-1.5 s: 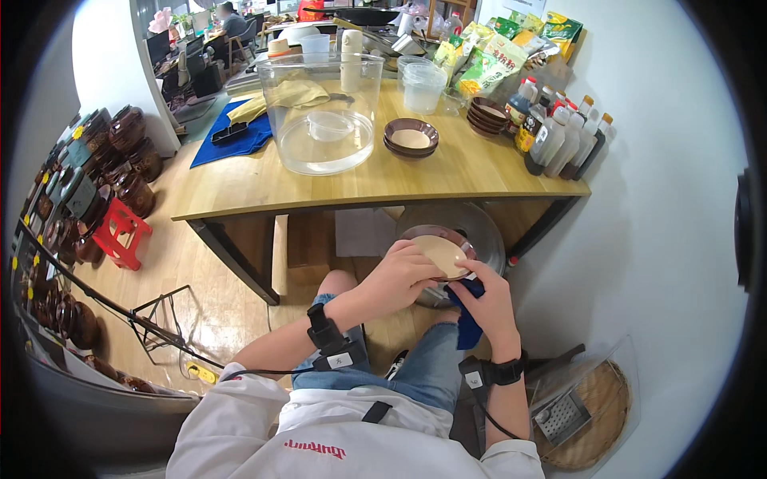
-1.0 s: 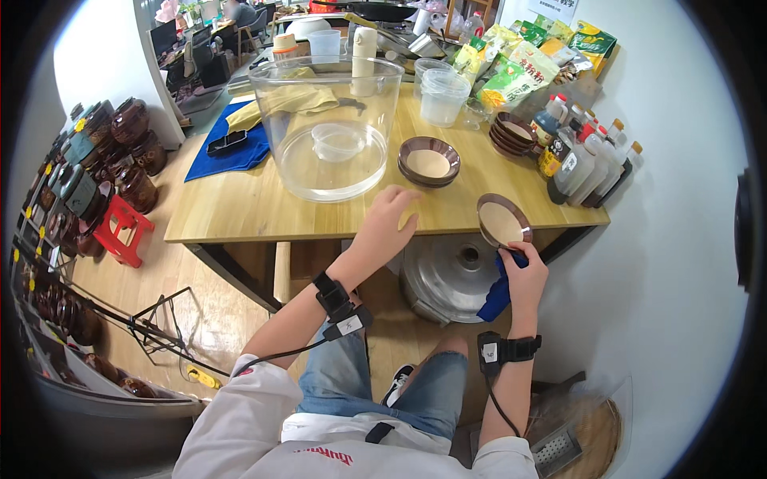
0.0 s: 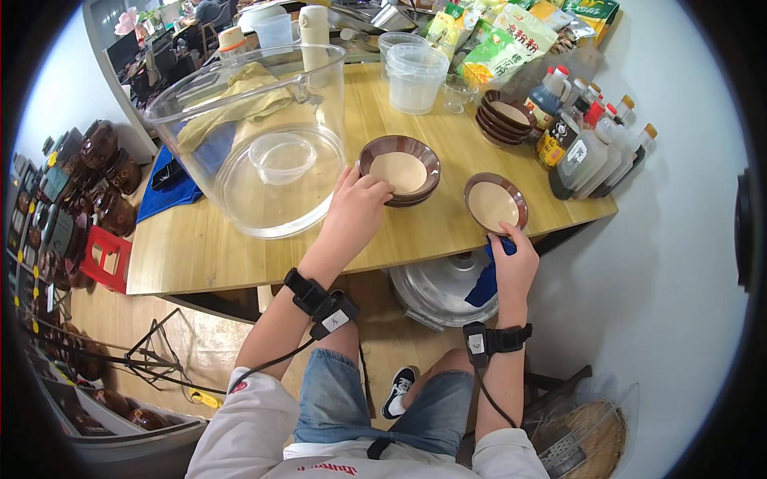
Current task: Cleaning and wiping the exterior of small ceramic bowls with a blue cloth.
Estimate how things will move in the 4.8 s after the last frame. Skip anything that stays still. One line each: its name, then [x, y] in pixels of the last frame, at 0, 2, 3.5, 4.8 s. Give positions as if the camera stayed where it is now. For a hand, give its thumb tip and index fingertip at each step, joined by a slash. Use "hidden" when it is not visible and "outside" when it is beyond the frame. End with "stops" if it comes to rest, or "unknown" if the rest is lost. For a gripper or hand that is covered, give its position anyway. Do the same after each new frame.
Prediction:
small brown ceramic bowl with beige center: [496, 202] [482, 324] stops
small brown ceramic bowl with beige center: [399, 169] [425, 427] [402, 429] [398, 422]
blue wiping cloth: [488, 273] [435, 433] [427, 407] [388, 433]
left hand: [385, 196]/[390, 188] [395, 398]/[432, 396] [391, 403]/[416, 386] [385, 394]/[410, 389]
right hand: [495, 237]/[506, 225] [462, 430]/[464, 410] [425, 414]/[445, 399] [385, 444]/[385, 419]

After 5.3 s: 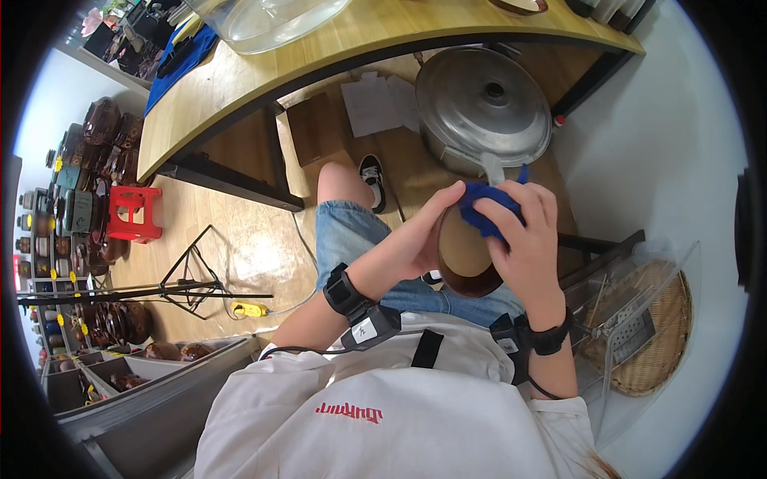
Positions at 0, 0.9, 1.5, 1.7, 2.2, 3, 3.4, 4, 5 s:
small brown ceramic bowl with beige center: [469, 244] [476, 231] [464, 220] [449, 226] [455, 235] [458, 222] [487, 246] [451, 227] [441, 225]
blue wiping cloth: [489, 207] [511, 206] [461, 264] [493, 231] [454, 254] [486, 294] [520, 308] [521, 262] [514, 251]
left hand: [455, 179]/[486, 198] [470, 188]/[487, 185] [456, 191]/[473, 181] [436, 188]/[460, 189] [441, 207]/[454, 202] [385, 199]/[438, 178] [452, 316]/[479, 241] [431, 220]/[427, 225] [416, 209]/[418, 218]
right hand: [498, 232]/[486, 203] [511, 215]/[534, 185] [465, 274]/[458, 242] [494, 235]/[512, 201] [446, 263]/[451, 228] [500, 243]/[503, 210] [532, 251]/[512, 220] [536, 241]/[530, 213] [563, 240]/[548, 230]

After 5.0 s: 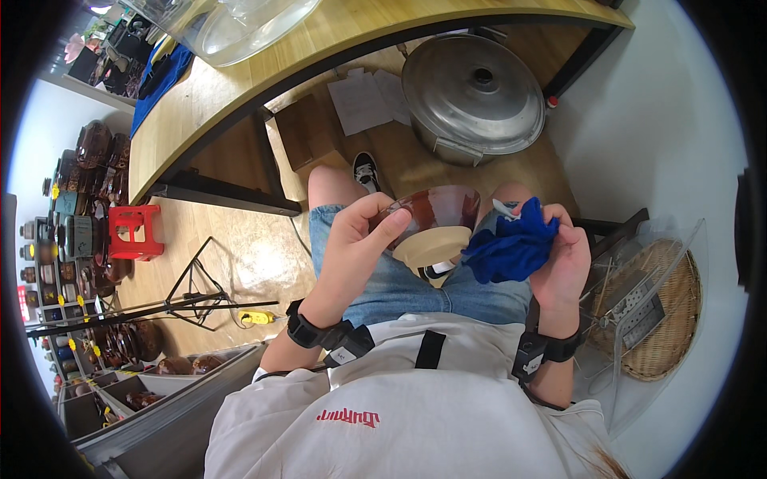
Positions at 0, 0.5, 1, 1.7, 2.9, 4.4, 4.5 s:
small brown ceramic bowl with beige center: [431, 226] [435, 228] [429, 252] [443, 225] [452, 202] [455, 222] [453, 227]
blue wiping cloth: [512, 247] [530, 230] [462, 237] [500, 232] [519, 239] [518, 227] [517, 228]
left hand: [403, 212]/[407, 221] [401, 206]/[408, 221] [428, 204]/[435, 226] [407, 185]/[424, 191] [381, 171]/[406, 169] [410, 194]/[432, 179] [415, 195]/[435, 183]
right hand: [563, 232]/[546, 222] [564, 242]/[565, 200] [473, 269]/[453, 227] [494, 273]/[493, 237] [504, 265]/[514, 230] [511, 252]/[513, 211] [514, 253]/[514, 213]

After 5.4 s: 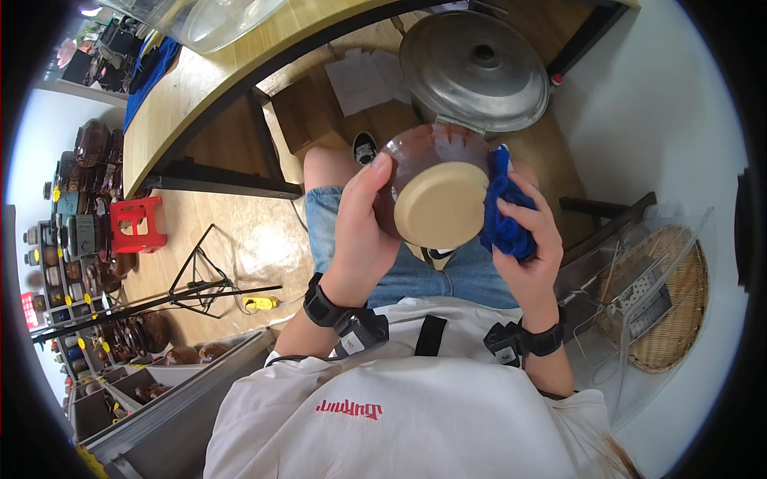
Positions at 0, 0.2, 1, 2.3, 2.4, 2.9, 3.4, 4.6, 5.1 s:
small brown ceramic bowl with beige center: [437, 189] [429, 179] [407, 155] [424, 185] [426, 176] [443, 207] [456, 208] [473, 203] [452, 197]
blue wiping cloth: [507, 212] [508, 221] [476, 215] [494, 214] [493, 215] [518, 203] [530, 191] [556, 196] [522, 210]
left hand: [382, 160]/[412, 143] [356, 157]/[393, 137] [333, 149]/[370, 121] [373, 149]/[410, 137] [371, 145]/[410, 131] [407, 163]/[439, 164] [428, 165]/[458, 165] [433, 185]/[459, 160] [412, 164]/[439, 157]
right hand: [495, 245]/[495, 204] [504, 249]/[507, 207] [473, 242]/[472, 197] [487, 242]/[486, 194] [486, 242]/[489, 197] [521, 231]/[506, 188] [528, 219]/[520, 172] [553, 221]/[551, 179] [517, 231]/[514, 192]

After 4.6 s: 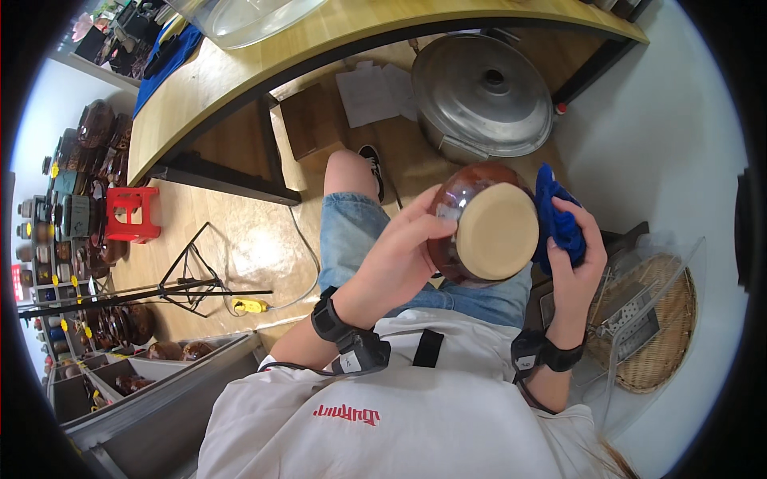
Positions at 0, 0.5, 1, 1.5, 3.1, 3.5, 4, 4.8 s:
small brown ceramic bowl with beige center: [484, 224] [463, 217] [473, 228] [452, 216] [459, 192] [457, 199] [448, 199] [459, 234]
blue wiping cloth: [558, 223] [526, 234] [535, 238] [508, 230] [528, 217] [499, 222] [484, 248] [500, 236]
left hand: [450, 204]/[473, 183] [430, 182]/[453, 178] [453, 188]/[473, 182] [418, 184]/[446, 179] [438, 193]/[457, 185] [446, 203]/[464, 203] [433, 196]/[451, 201] [448, 192]/[474, 198]
right hand: [554, 245]/[555, 206] [519, 253]/[520, 216] [533, 252]/[535, 219] [505, 244]/[507, 210] [516, 238]/[550, 175] [492, 251]/[507, 194] [482, 271]/[481, 226] [511, 258]/[495, 223]

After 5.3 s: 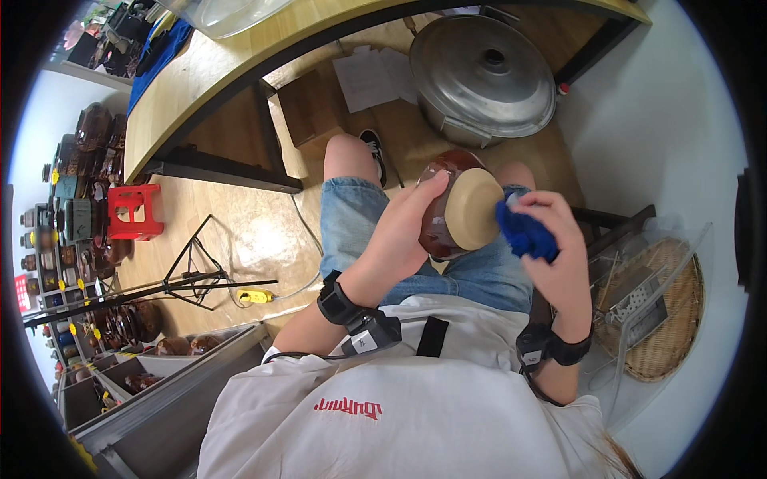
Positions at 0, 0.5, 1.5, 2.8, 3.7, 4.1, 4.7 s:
small brown ceramic bowl with beige center: [460, 206] [460, 210] [462, 223] [444, 194] [443, 177] [469, 147] [530, 3]
blue wiping cloth: [525, 230] [498, 215] [508, 208] [527, 211] [507, 242] [544, 204] [579, 72]
left hand: [440, 171]/[463, 174] [452, 187]/[472, 187] [450, 184]/[472, 188] [409, 176]/[437, 166] [438, 203]/[435, 202] [461, 208]/[491, 181] [508, 43]/[517, 26]
right hand: [529, 255]/[519, 212] [496, 241]/[507, 194] [511, 241]/[494, 208] [528, 228]/[530, 174] [526, 267]/[510, 210] [526, 219]/[534, 141] [571, 59]/[583, 37]

